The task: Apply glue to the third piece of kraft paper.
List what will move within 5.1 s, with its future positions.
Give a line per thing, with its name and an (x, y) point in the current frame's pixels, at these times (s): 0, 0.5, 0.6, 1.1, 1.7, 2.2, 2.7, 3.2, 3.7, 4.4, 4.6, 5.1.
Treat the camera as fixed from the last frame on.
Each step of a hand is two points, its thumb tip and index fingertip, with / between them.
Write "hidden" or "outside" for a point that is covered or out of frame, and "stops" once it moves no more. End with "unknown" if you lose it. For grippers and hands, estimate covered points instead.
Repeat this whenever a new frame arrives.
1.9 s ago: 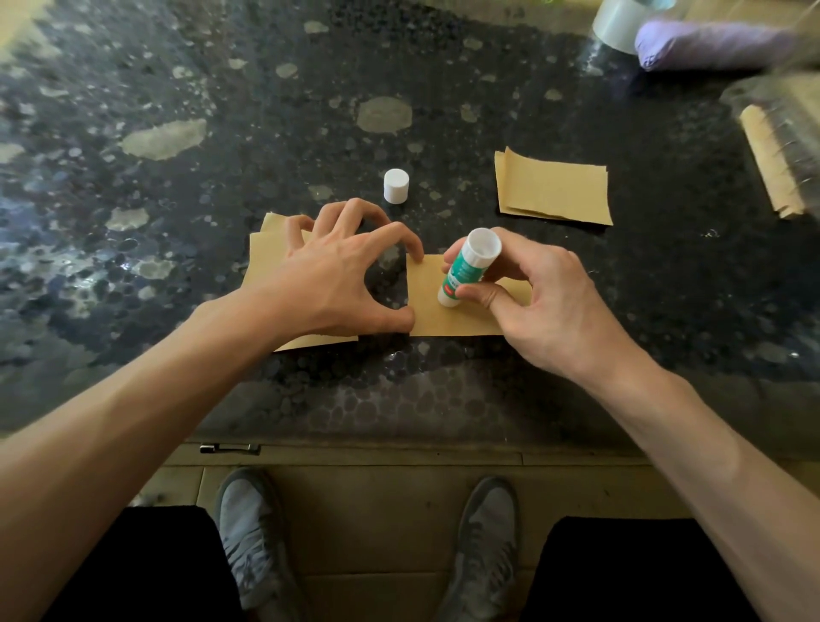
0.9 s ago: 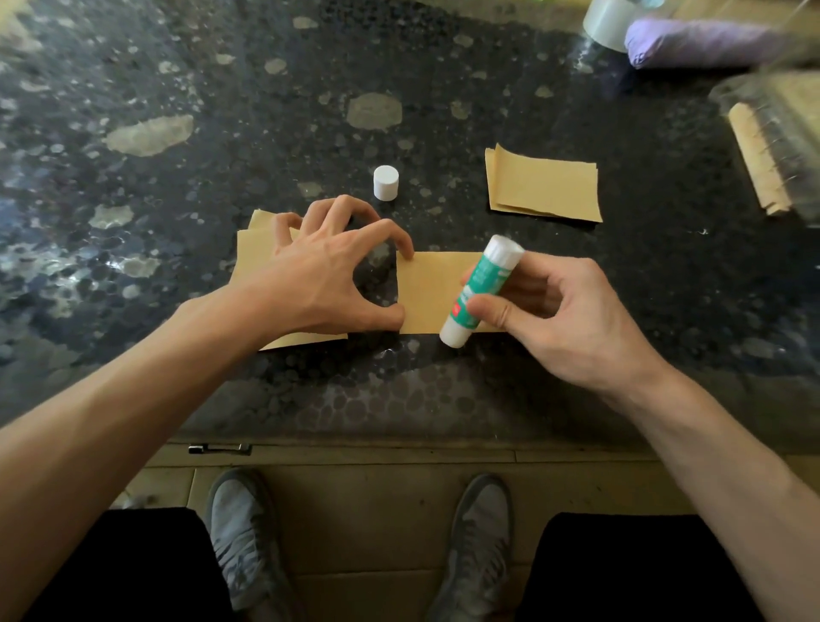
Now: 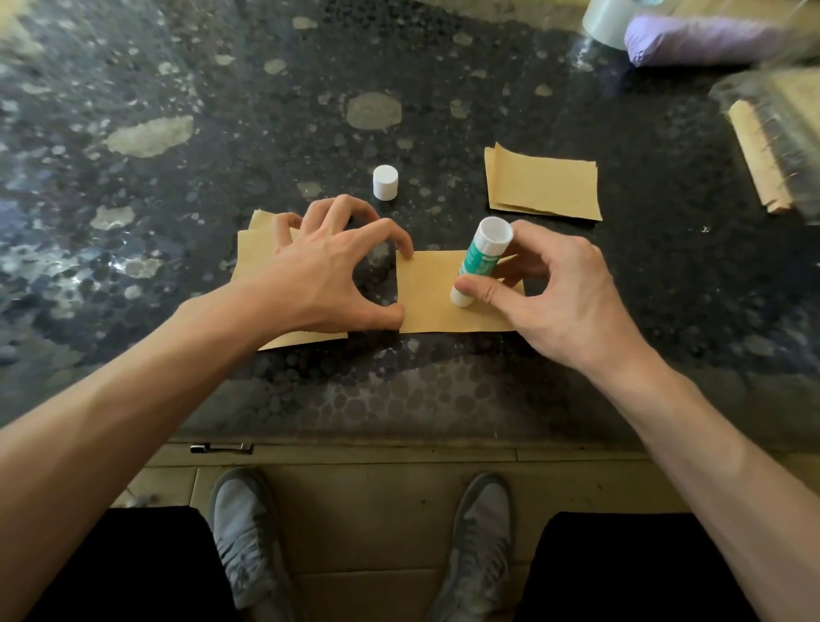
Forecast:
green and white glue stick: (480, 262) (480, 278) (480, 282) (539, 248) (486, 276) (489, 283) (494, 295) (498, 253) (501, 262) (504, 282) (505, 286) (565, 237)
right hand: (455, 279)/(475, 247) (456, 303)/(471, 263) (458, 303)/(474, 265) (523, 259)/(525, 243) (466, 294)/(480, 256) (475, 302)/(471, 268) (480, 302)/(485, 281) (484, 269)/(490, 228) (475, 279)/(497, 249) (483, 306)/(497, 270) (481, 311)/(494, 267) (549, 252)/(549, 228)

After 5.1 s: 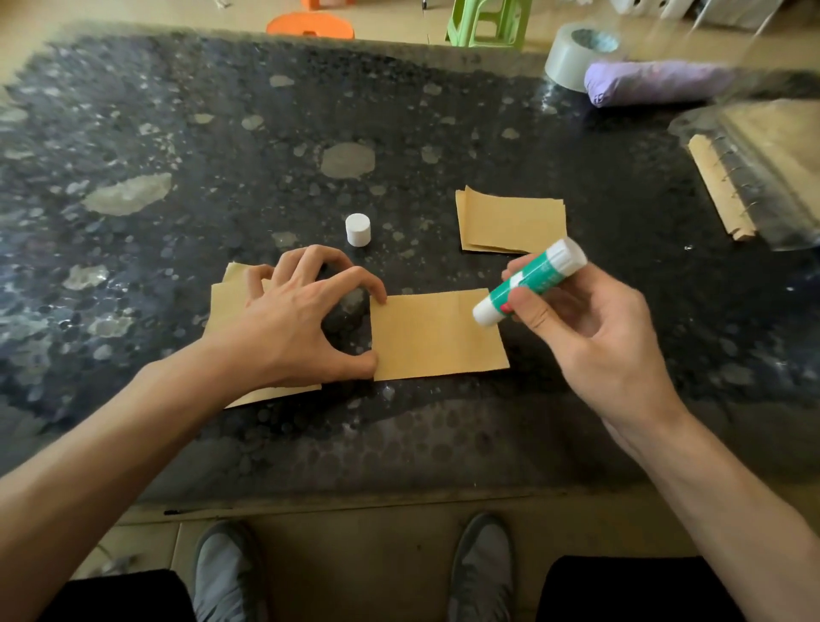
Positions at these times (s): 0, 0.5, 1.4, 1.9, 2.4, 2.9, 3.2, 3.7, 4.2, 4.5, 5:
green and white glue stick: (529, 281) (473, 305) (481, 334) (491, 302) (489, 312) (491, 327) (488, 336) (495, 332) (513, 333) (532, 331) (489, 307)
right hand: (515, 296)/(514, 272) (452, 326)/(470, 294) (466, 357)/(474, 312) (480, 320)/(481, 282) (470, 334)/(472, 296) (464, 353)/(485, 315) (468, 360)/(472, 317) (476, 360)/(480, 315) (494, 360)/(502, 321) (515, 351)/(514, 317) (477, 323)/(480, 278)

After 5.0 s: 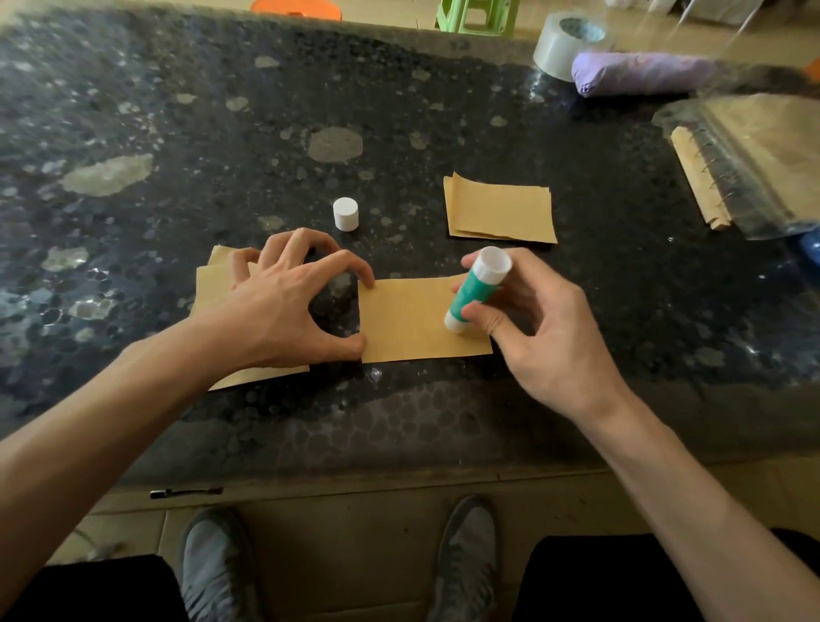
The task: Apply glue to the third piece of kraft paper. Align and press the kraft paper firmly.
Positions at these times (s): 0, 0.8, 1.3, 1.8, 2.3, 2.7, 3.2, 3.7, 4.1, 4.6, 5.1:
green and white glue stick: (475, 290) (478, 301) (495, 303) (494, 261) (373, 265) (365, 261) (371, 247) (477, 219) (483, 236) (416, 199) (385, 173)
left hand: (373, 346)/(375, 279) (369, 344)/(374, 276) (370, 344)/(375, 277) (372, 340)/(374, 278) (381, 347)/(361, 258) (380, 343)/(349, 255) (382, 346)/(348, 262) (383, 342)/(370, 282) (378, 323)/(372, 284) (329, 241)/(340, 255) (316, 220)/(320, 237)
right hand: (463, 305)/(466, 261) (468, 320)/(466, 287) (489, 323)/(486, 293) (478, 277)/(480, 246) (366, 282)/(365, 256) (373, 276)/(363, 256) (372, 263)/(372, 240) (469, 217)/(477, 206) (474, 237)/(487, 224) (409, 212)/(423, 187) (372, 193)/(388, 171)

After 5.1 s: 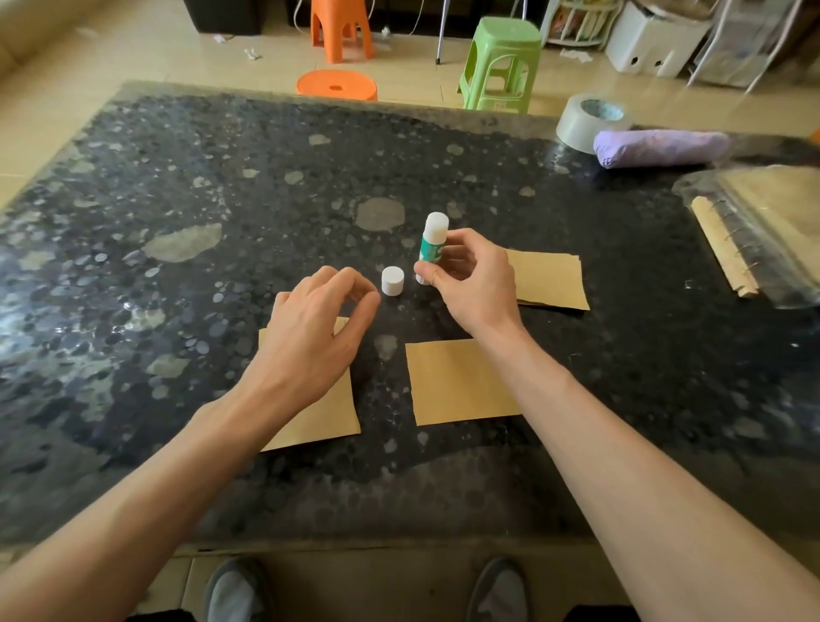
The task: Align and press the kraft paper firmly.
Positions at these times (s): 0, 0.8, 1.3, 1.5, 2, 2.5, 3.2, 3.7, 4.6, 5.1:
rectangular kraft paper piece: (306, 385) (306, 381) (298, 379) (300, 365) (352, 401) (323, 391) (477, 352) (474, 374) stops
left hand: (373, 294)/(374, 307) (309, 290)/(321, 277) (300, 286)/(316, 271) (310, 280)/(330, 272) (325, 247)/(365, 302) (320, 268)/(352, 308) (425, 345)/(423, 309) (394, 336)/(405, 319) (429, 390)/(432, 353) (431, 401)/(430, 365)
right hand: (417, 264)/(432, 244) (317, 429)/(327, 358) (315, 419)/(312, 397) (352, 392)/(337, 379) (378, 387)/(371, 380) (328, 390)/(332, 387) (528, 335)/(532, 331) (518, 348)/(526, 340) stops

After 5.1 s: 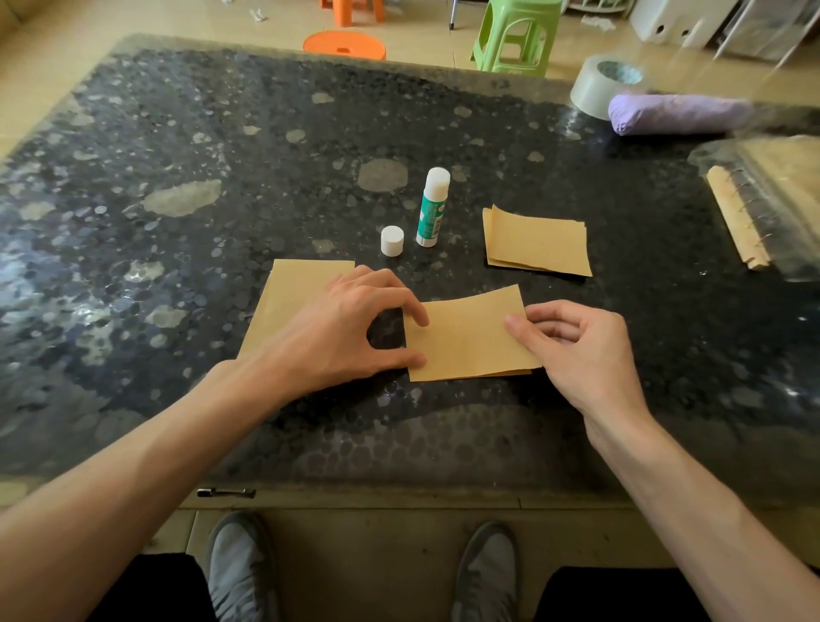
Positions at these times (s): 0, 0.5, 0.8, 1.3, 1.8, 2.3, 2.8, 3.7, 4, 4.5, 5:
left hand: (425, 358)/(426, 324) (428, 360)/(425, 327) (431, 369)/(419, 318) (426, 366)/(407, 304) (427, 375)/(409, 305) (428, 376)/(408, 306) (429, 374)/(414, 309) (429, 374)/(414, 311) (423, 370)/(413, 310) (427, 378)/(414, 311) (427, 378)/(414, 310)
right hand: (512, 314)/(522, 306) (504, 334)/(524, 312) (472, 351)/(473, 327) (427, 334)/(421, 290) (499, 329)/(504, 295) (477, 331)/(490, 297) (444, 344)/(435, 300) (448, 342)/(454, 310) (425, 355)/(415, 321) (507, 346)/(521, 322) (453, 357)/(476, 325)

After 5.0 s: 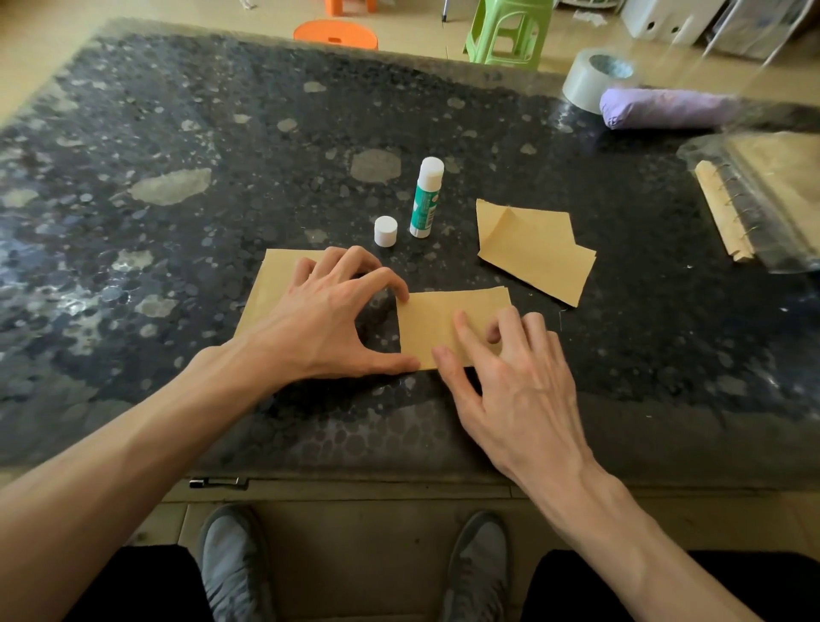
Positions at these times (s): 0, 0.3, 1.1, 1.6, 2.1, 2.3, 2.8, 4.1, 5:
left hand: (420, 367)/(407, 300) (417, 366)/(408, 299) (421, 368)/(407, 299) (419, 370)/(409, 299) (419, 370)/(409, 300) (415, 365)/(407, 299) (410, 362)/(409, 298) (446, 342)/(433, 257) (429, 271)/(433, 278)
right hand: (447, 346)/(470, 315) (417, 362)/(413, 325) (455, 362)/(475, 330) (470, 373)/(480, 340) (442, 376)/(464, 343) (422, 388)/(425, 345) (534, 362)/(540, 388) (500, 296)/(507, 271) (492, 285)/(488, 286)

